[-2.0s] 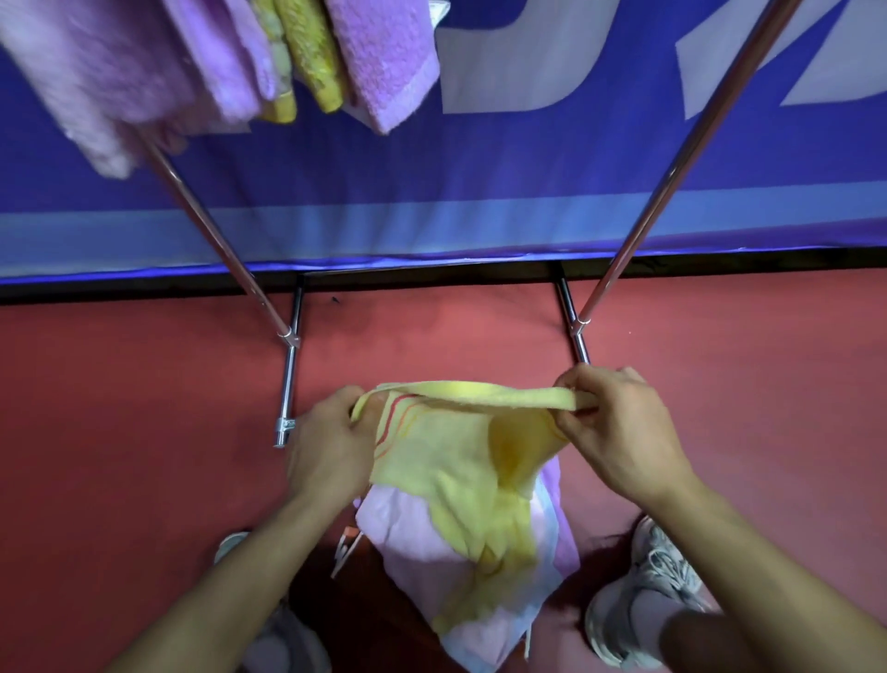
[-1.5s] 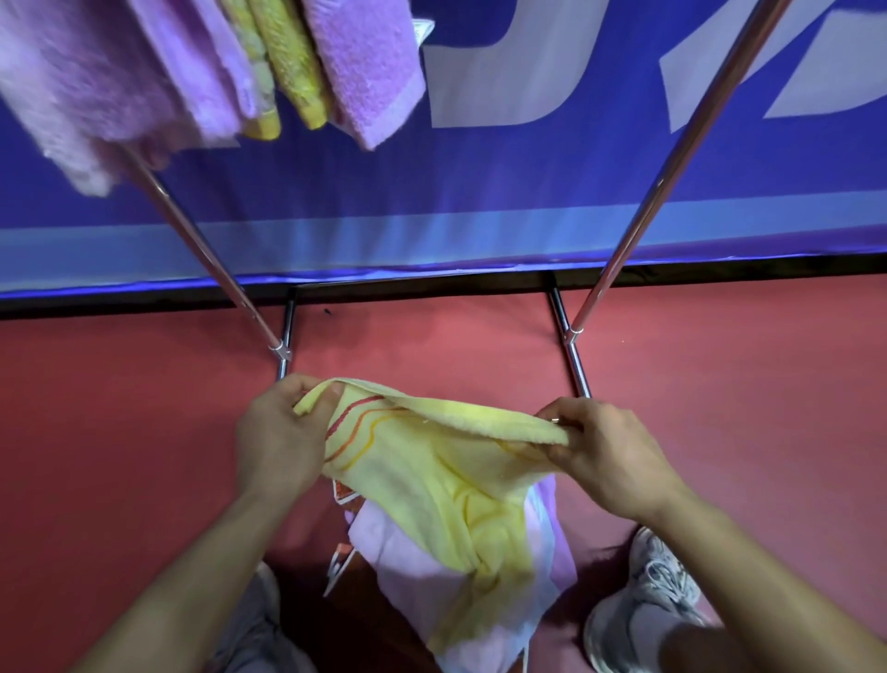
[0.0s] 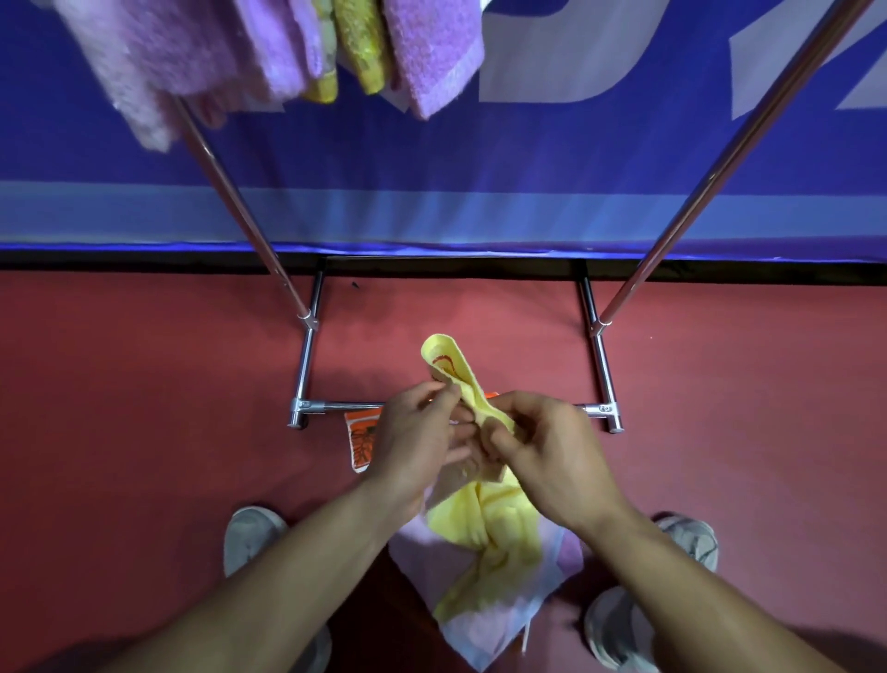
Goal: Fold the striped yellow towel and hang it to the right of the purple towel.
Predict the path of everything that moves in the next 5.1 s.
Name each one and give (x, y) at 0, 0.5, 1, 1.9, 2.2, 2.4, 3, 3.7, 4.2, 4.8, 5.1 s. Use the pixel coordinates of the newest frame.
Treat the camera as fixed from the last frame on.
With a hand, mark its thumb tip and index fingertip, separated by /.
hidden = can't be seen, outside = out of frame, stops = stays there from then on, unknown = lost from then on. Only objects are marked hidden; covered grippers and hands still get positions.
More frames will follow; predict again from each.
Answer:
striped yellow towel: (478, 486) (495, 476) (502, 483) (498, 489) (492, 485) (492, 484) (496, 516) hidden hidden hidden hidden
left hand: (457, 388)/(471, 393) (448, 381)/(445, 370) (465, 396)/(465, 384) (436, 421)/(436, 407) (438, 391)/(433, 392) (439, 386)/(433, 389) (445, 393)/(442, 387) unknown
right hand: (493, 425)/(478, 420) (551, 420)/(517, 414) (574, 415)/(556, 421) (549, 404)/(551, 407) (550, 402)/(553, 414) (553, 404)/(554, 412) (570, 414)/(576, 421) unknown

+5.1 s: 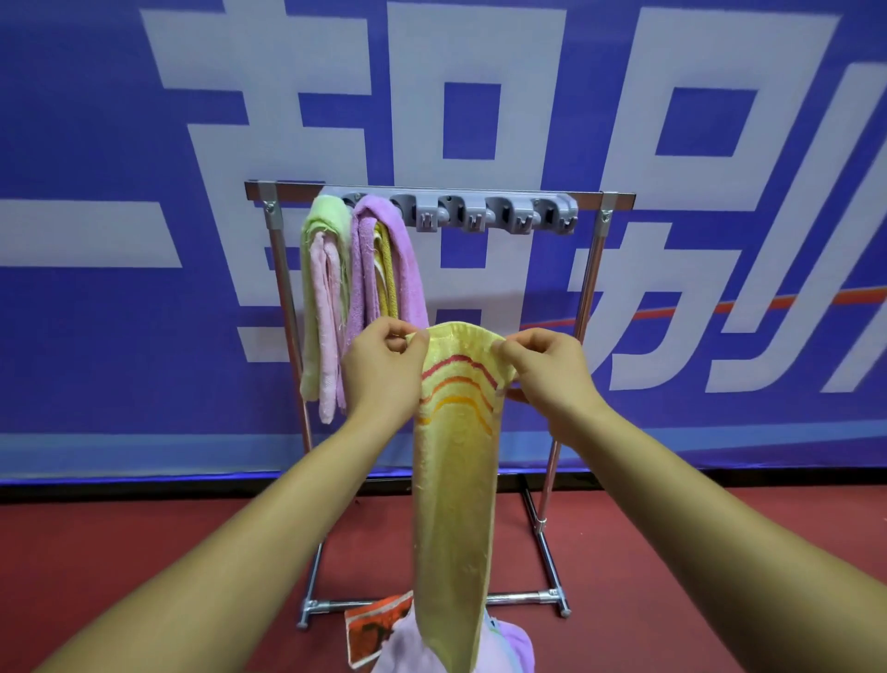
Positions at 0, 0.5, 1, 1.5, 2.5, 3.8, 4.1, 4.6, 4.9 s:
striped yellow towel: (456, 486) (454, 496) (463, 501) (467, 456) (454, 493) (497, 355) (452, 302) (443, 308) (437, 317)
left hand: (421, 329)/(419, 337) (462, 359)/(455, 361) (461, 371)/(462, 369) (445, 435)/(430, 408) (451, 428)/(450, 427) (465, 270)/(468, 273) (419, 193)/(432, 193) (415, 199)/(406, 205) (417, 213)/(411, 214)
right hand: (499, 344)/(494, 357) (465, 362)/(466, 372) (462, 389)/(466, 373) (489, 315)/(474, 314) (474, 430)/(464, 425) (506, 248)/(501, 257) (467, 209)/(466, 219) (458, 220)/(454, 218) (456, 225)/(454, 233)

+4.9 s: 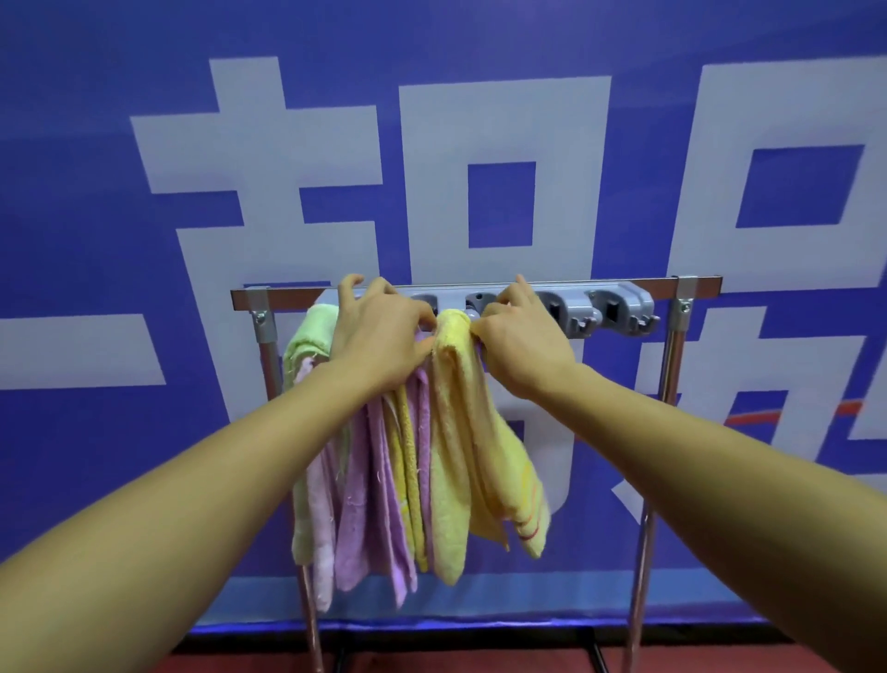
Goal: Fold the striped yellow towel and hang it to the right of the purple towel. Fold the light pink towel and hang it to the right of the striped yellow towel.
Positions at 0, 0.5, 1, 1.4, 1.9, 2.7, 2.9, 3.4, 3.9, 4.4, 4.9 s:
striped yellow towel: (468, 430) (462, 446) (459, 565) stops
left hand: (439, 323)/(431, 322) (436, 326)/(441, 312) (454, 468)/(454, 425) (453, 637)/(456, 596) outside outside outside outside outside outside outside
right hand: (490, 333)/(489, 342) (480, 354)/(471, 317) (497, 464)/(491, 418) outside/(495, 624) outside outside outside outside outside outside outside

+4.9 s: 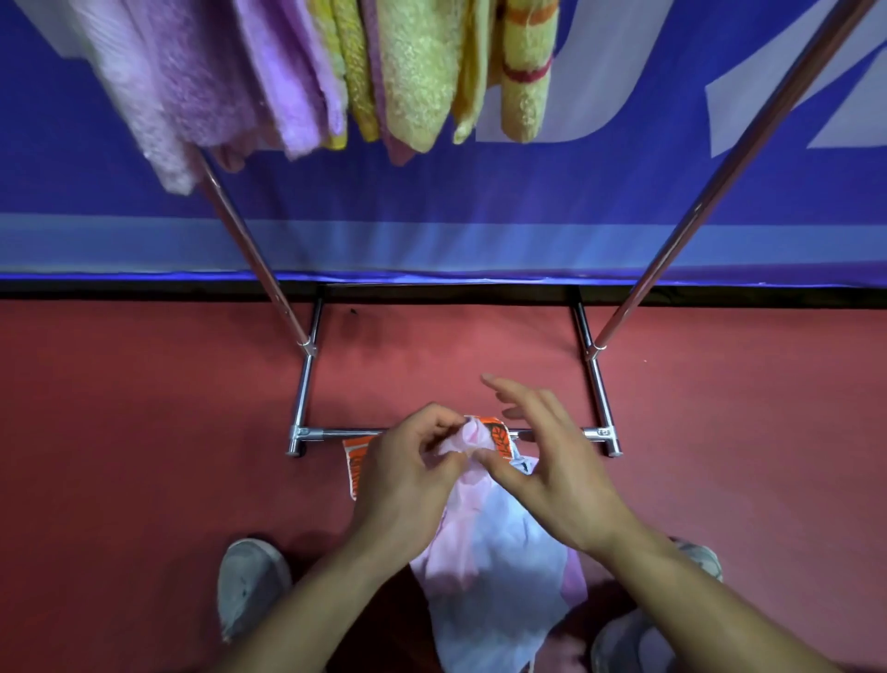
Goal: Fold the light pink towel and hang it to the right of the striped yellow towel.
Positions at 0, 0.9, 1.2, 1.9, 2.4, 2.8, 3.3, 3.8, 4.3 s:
light pink towel: (457, 506) (467, 489) (477, 488) (466, 494) (456, 505) (462, 511) (453, 507) (483, 585) hidden
left hand: (478, 427)/(477, 438) (429, 465)/(425, 449) (410, 438)/(401, 462) (457, 429)/(450, 465) (449, 427)/(433, 464) (462, 430)/(472, 449) (422, 455)/(446, 374) (451, 438)/(454, 435) (441, 372)/(433, 391)
right hand: (480, 450)/(484, 383) (553, 417)/(560, 411) (562, 434)/(573, 438) (471, 448)/(484, 468) (477, 439)/(486, 454) (458, 461)/(464, 452) (497, 466)/(466, 461) (517, 481)/(508, 466) (703, 410)/(695, 402)

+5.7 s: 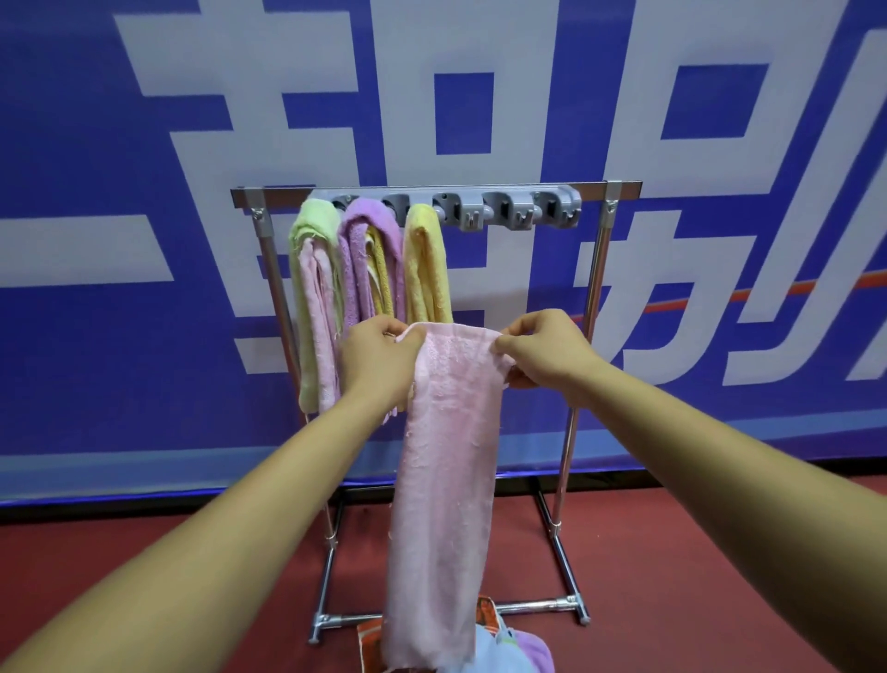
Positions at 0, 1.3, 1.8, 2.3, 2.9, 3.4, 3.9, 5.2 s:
light pink towel: (446, 486) (467, 461) (458, 515) (469, 508) (459, 499) (463, 394) (442, 300) (421, 325)
left hand: (417, 322)/(415, 340) (433, 471)/(437, 478) (472, 434)/(472, 441) (457, 467)/(456, 463) (474, 401)/(470, 417) (425, 333)/(423, 340) (406, 212)/(401, 219) (393, 209)/(392, 203)
right hand: (502, 346)/(496, 355) (493, 294)/(487, 295) (510, 437)/(499, 396) (467, 437)/(468, 437) (487, 422)/(467, 427) (456, 304)/(451, 321) (437, 153)/(433, 173) (431, 200)/(426, 205)

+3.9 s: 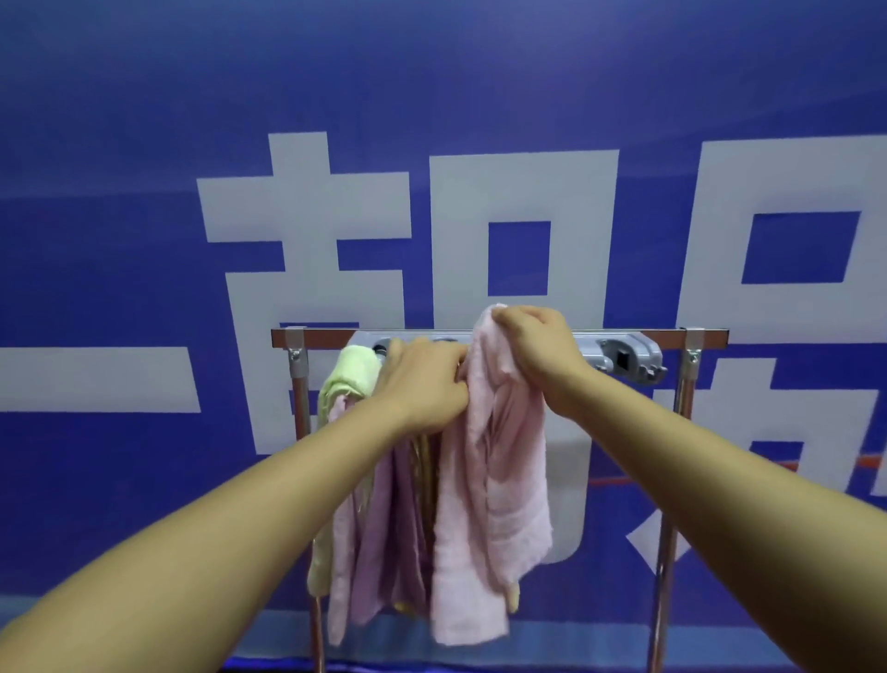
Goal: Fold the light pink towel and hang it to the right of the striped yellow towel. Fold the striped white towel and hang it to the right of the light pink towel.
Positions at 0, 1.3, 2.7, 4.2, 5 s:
light pink towel: (492, 465) (464, 488) (457, 498) stops
left hand: (456, 372)/(451, 382) (440, 364)/(440, 355) outside outside outside
right hand: (496, 311)/(492, 333) (485, 355)/(478, 356) outside outside outside

